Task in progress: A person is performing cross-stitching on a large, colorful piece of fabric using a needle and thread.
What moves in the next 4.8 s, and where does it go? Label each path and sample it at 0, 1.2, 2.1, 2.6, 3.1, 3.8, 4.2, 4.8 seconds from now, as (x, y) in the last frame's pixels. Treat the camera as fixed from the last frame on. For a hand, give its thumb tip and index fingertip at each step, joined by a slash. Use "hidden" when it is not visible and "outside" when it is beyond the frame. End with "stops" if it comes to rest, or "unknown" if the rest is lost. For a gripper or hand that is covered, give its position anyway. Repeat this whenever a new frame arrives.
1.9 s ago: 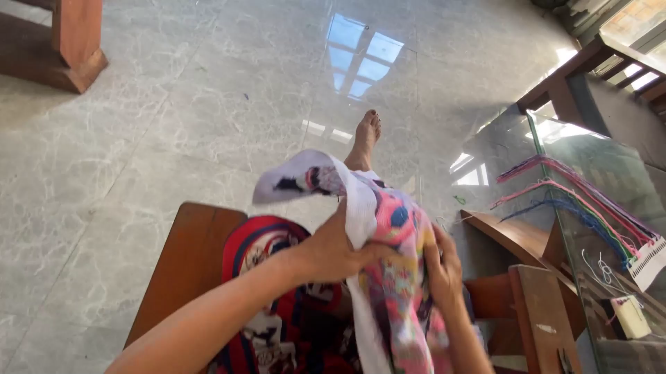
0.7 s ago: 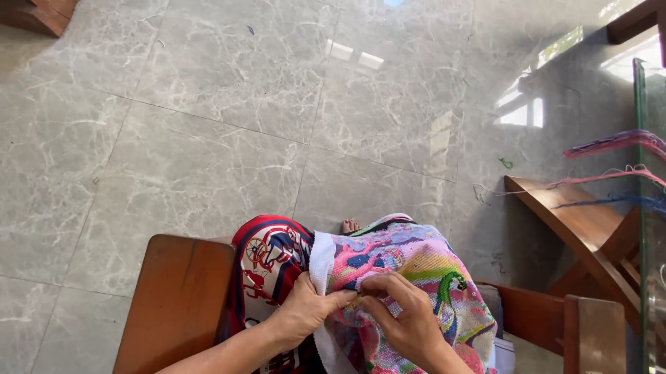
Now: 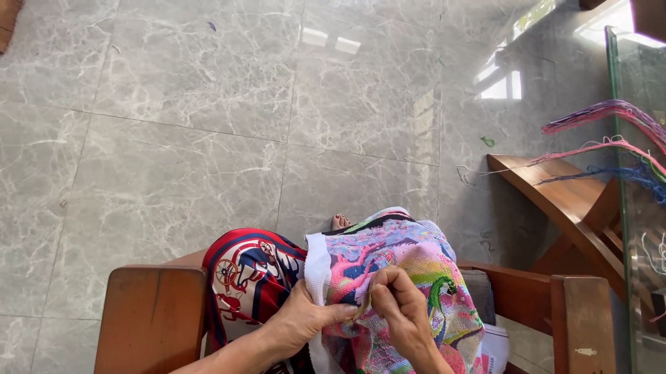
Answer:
colorful cross-stitch fabric: (401, 280) (391, 286) (393, 288) (391, 286) (390, 284) (389, 287) (389, 297) (393, 301)
needle with thread: (369, 291) (371, 310) (352, 314) (351, 311) (348, 310) (352, 321) (406, 363) (417, 356)
left hand: (359, 309)/(356, 276) (349, 309)/(346, 277) (351, 313)/(349, 298) (346, 307)/(353, 287) (345, 307)/(344, 278) (359, 327)/(359, 304) (352, 324)/(355, 290) (361, 336)/(361, 298)
right hand: (376, 285)/(377, 295) (375, 316)/(375, 313) (362, 316)/(359, 305) (359, 314)/(357, 305) (357, 313)/(354, 307) (356, 318)/(362, 306) (460, 359)/(471, 363) (427, 373)/(419, 367)

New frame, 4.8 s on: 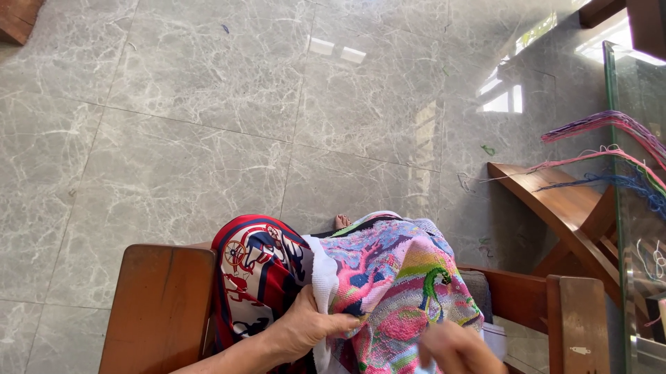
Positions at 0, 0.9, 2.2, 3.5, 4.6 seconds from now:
needle with thread: (418, 339) (363, 307) (360, 306) (356, 310) (359, 303)
left hand: (365, 322)/(364, 287) (363, 315)/(366, 288) (356, 306)/(359, 283) (365, 324)/(359, 305) (358, 304)/(360, 285)
right hand: (428, 355)/(420, 349) (370, 313)/(366, 301) (367, 308)/(364, 303) (366, 315)/(361, 307) (370, 308)/(364, 295)

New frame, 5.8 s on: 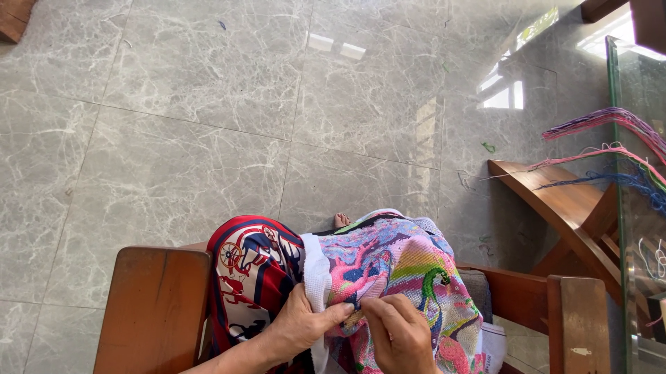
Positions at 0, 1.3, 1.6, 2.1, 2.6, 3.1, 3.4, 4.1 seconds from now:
colorful cross-stitch fabric: (393, 283) (393, 278) (392, 286) (391, 293) (392, 292) (391, 292) (390, 291) (406, 294)
needle with thread: (359, 303) (360, 311) (346, 316) (355, 317) (364, 319) (360, 318) (360, 315) (393, 328)
left hand: (355, 305)/(357, 294) (356, 306)/(360, 281) (360, 323)/(337, 318) (358, 317)/(359, 285) (358, 323)/(361, 295) (358, 325)/(362, 298) (360, 322)/(362, 301) (384, 322)/(376, 300)
right hand: (365, 308)/(365, 300) (366, 306)/(370, 310) (359, 323)/(352, 315) unknown

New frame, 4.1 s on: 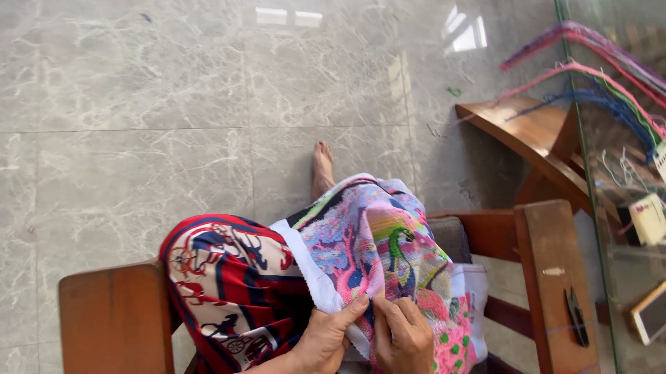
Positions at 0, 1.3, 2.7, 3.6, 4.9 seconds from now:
needle with thread: (371, 299) (364, 288) (362, 289) (365, 291) (364, 294)
right hand: (377, 304)/(374, 297) (363, 294)/(364, 286) (359, 292)/(362, 288) (365, 297)/(366, 290) (362, 302)/(367, 289)

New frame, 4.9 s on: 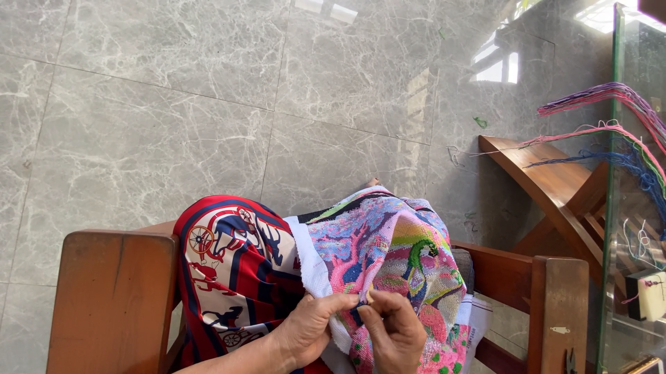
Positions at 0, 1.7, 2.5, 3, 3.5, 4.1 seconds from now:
needle with thread: (363, 300) hidden (347, 291) (348, 277) (376, 255) (387, 261)
left hand: (358, 296)/(356, 281) (336, 294)/(334, 259) (341, 292)/(340, 249) (347, 292)/(344, 262) (349, 311)/(350, 268) (348, 289)/(351, 253)

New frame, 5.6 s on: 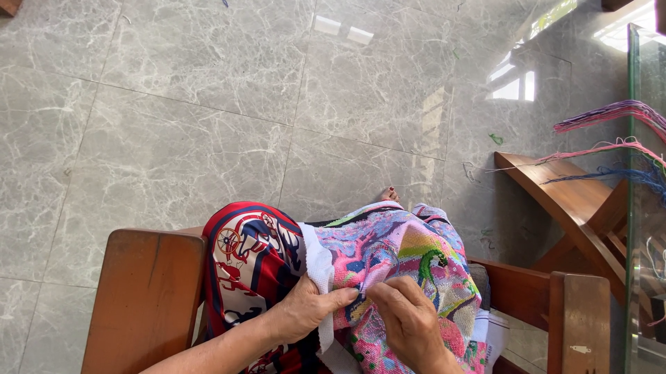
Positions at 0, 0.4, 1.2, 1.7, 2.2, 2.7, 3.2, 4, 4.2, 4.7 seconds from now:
needle with thread: (364, 292) (364, 292) (361, 297) (378, 301) (394, 305) (370, 301) stops
left hand: (359, 289)/(357, 265) (359, 292)/(358, 274) (368, 310)/(362, 286) (362, 303)/(368, 273) (366, 310)/(363, 284) (365, 308)/(363, 284) (369, 308)/(369, 285) (363, 301)/(366, 280) (364, 300)/(370, 273) (367, 311)/(358, 293)
right hand: (375, 296)/(369, 289) (373, 296)/(368, 291) (375, 302)/(366, 294) outside (408, 319)/(398, 312) (380, 305)/(377, 295) (385, 308)/(376, 298) (379, 297)/(371, 298) (374, 302)/(372, 300) (377, 304)/(374, 297)

